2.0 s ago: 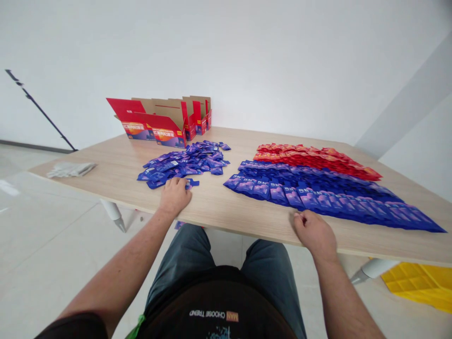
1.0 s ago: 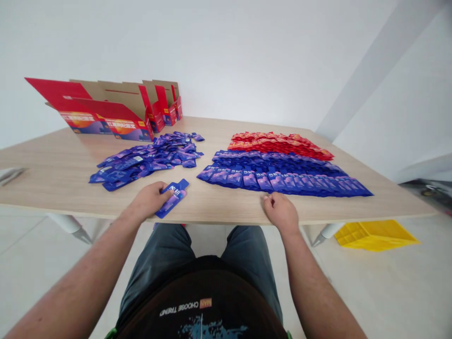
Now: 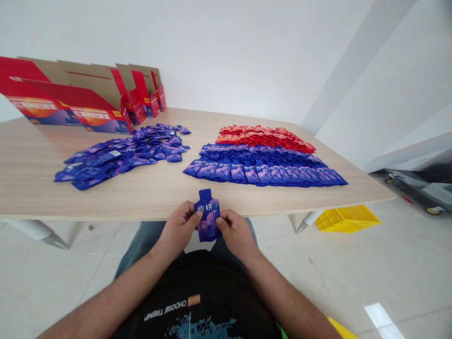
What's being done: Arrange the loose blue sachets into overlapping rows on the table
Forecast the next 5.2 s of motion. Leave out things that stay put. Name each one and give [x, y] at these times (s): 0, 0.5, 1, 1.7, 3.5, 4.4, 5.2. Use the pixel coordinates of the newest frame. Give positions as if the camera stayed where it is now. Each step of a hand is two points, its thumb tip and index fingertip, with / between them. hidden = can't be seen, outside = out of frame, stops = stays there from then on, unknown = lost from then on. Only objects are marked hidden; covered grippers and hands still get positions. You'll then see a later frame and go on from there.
blue sachet: [207, 217] [268, 170] [257, 172] hidden hidden hidden hidden
blue sachet: [90, 181] [90, 181] [90, 181] [90, 181] [167, 193] [273, 171] [273, 174]
left hand: [203, 211]/[197, 217] [164, 193]/[163, 195] [165, 195]/[162, 198] [152, 196]/[151, 200] [146, 179]/[143, 180] [195, 199]/[192, 198] [191, 199]/[190, 199]
right hand: [217, 218]/[216, 223] [272, 174]/[273, 181] [264, 169]/[264, 173] [257, 194]/[258, 196] [232, 206]/[229, 198] [277, 172]/[277, 179] [277, 168]/[277, 171]

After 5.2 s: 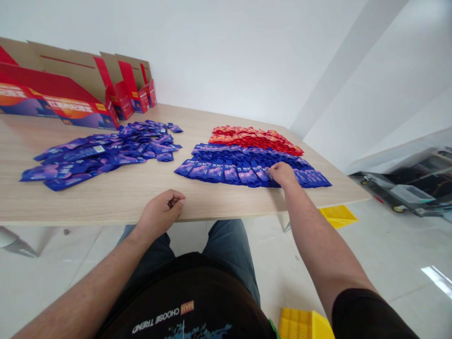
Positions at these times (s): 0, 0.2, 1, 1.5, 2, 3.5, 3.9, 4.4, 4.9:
blue sachet: [66, 181] [66, 181] [38, 184] [56, 185] [77, 187] [277, 170] [272, 173] hidden hidden
left hand: [183, 201]/[181, 201] [183, 202]/[183, 202] [58, 187]/[49, 183] [80, 188]/[63, 184] [67, 194]/[71, 199] [180, 231]/[181, 230] [177, 232]/[179, 230] [154, 227]/[153, 228] [31, 196]/[21, 191]
right hand: [269, 170]/[268, 173] [270, 172]/[270, 175] [252, 192]/[254, 196] [252, 193]/[254, 196] [252, 193]/[254, 197] [279, 167]/[281, 169] [275, 172]/[273, 174] [273, 180]/[272, 179] [254, 196]/[255, 194]

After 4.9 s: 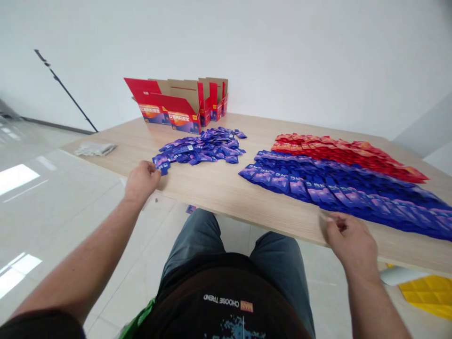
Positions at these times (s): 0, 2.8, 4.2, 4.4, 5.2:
blue sachet: [161, 165] [380, 204] hidden hidden hidden
left hand: [159, 172]/[155, 168] [229, 214]/[218, 209] [180, 161]/[182, 159] unknown
right hand: [328, 219]/[328, 217] [390, 204]/[383, 207] [339, 220]/[338, 224] [340, 221]/[339, 225] [290, 229]/[285, 233]

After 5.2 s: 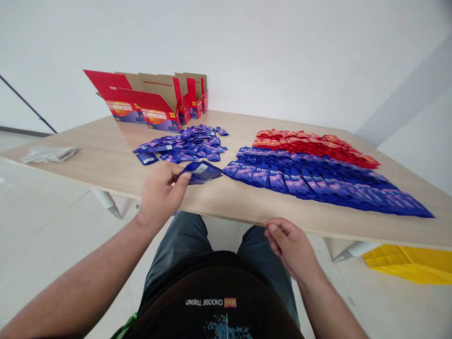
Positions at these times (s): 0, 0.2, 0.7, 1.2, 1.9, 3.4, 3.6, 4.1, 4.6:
blue sachet: [202, 172] [241, 210] [257, 217] [373, 190] [337, 187] hidden hidden hidden hidden
blue sachet: [198, 169] [226, 197] [230, 206] [227, 212] [223, 220] [249, 248] [246, 245] [305, 218] [331, 174]
left hand: [186, 173]/[186, 176] [217, 215]/[225, 218] [221, 219]/[228, 225] unknown
right hand: [270, 221]/[267, 225] [257, 217]/[249, 227] [262, 217]/[267, 226] [376, 189]/[385, 201] [341, 181]/[338, 185] [253, 243]/[246, 246] [255, 241]/[251, 243] [316, 221]/[314, 228] [340, 176]/[339, 181]

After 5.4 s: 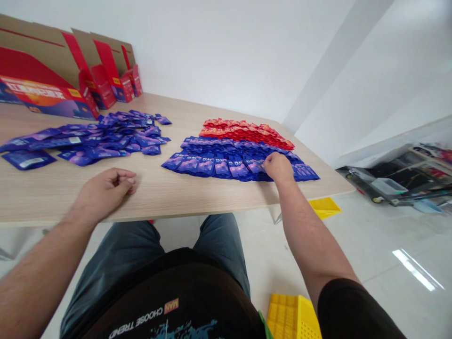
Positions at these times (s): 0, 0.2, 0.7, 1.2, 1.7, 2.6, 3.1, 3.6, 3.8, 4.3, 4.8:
blue sachet: [80, 157] [80, 157] [80, 157] [93, 155] [105, 159] [214, 192] [243, 159] [241, 166] [238, 167] hidden hidden
left hand: [133, 181]/[133, 178] [131, 181]/[133, 179] [125, 179]/[130, 176] [101, 162]/[106, 151] [100, 163]/[100, 163] [187, 215]/[187, 211] [159, 187]/[153, 183] [159, 188]/[154, 183] [158, 188]/[154, 184] [128, 185]/[125, 183] [94, 164]/[86, 157]
right hand: [267, 162]/[266, 162] [263, 168]/[261, 168] [243, 188]/[243, 190] [243, 188]/[243, 190] [243, 188]/[243, 190] [223, 187]/[226, 193] [246, 156]/[249, 160] [250, 158]/[249, 162] [254, 155]/[252, 156] [242, 187]/[241, 187] [241, 189]/[241, 188]

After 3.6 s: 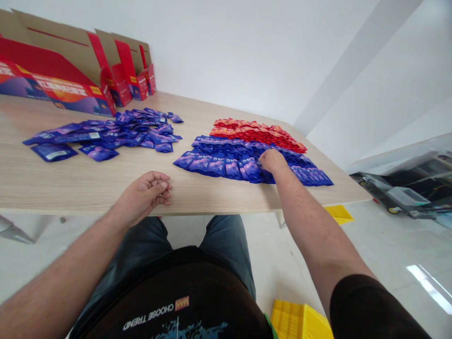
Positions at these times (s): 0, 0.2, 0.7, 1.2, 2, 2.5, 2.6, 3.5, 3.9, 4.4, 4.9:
blue sachet: [99, 153] [99, 153] [99, 153] [98, 154] [169, 192] [209, 196] [230, 179] [257, 165] [254, 168] hidden hidden
left hand: [172, 185]/[167, 180] [172, 185]/[167, 180] [143, 180]/[140, 178] [112, 158]/[105, 151] [157, 212]/[157, 215] [187, 221]/[190, 223] [182, 211]/[182, 213] [174, 200]/[173, 203] [174, 199]/[173, 203] [133, 180]/[136, 179] [66, 157]/[66, 153]
right hand: [261, 160]/[260, 164] [266, 156]/[264, 157] [253, 189]/[252, 189] [252, 190]/[251, 189] [211, 212]/[208, 212] [216, 195]/[222, 204] [233, 181]/[239, 190] [257, 162]/[260, 165] [270, 158]/[267, 162] [251, 192]/[251, 194] [249, 192]/[250, 195]

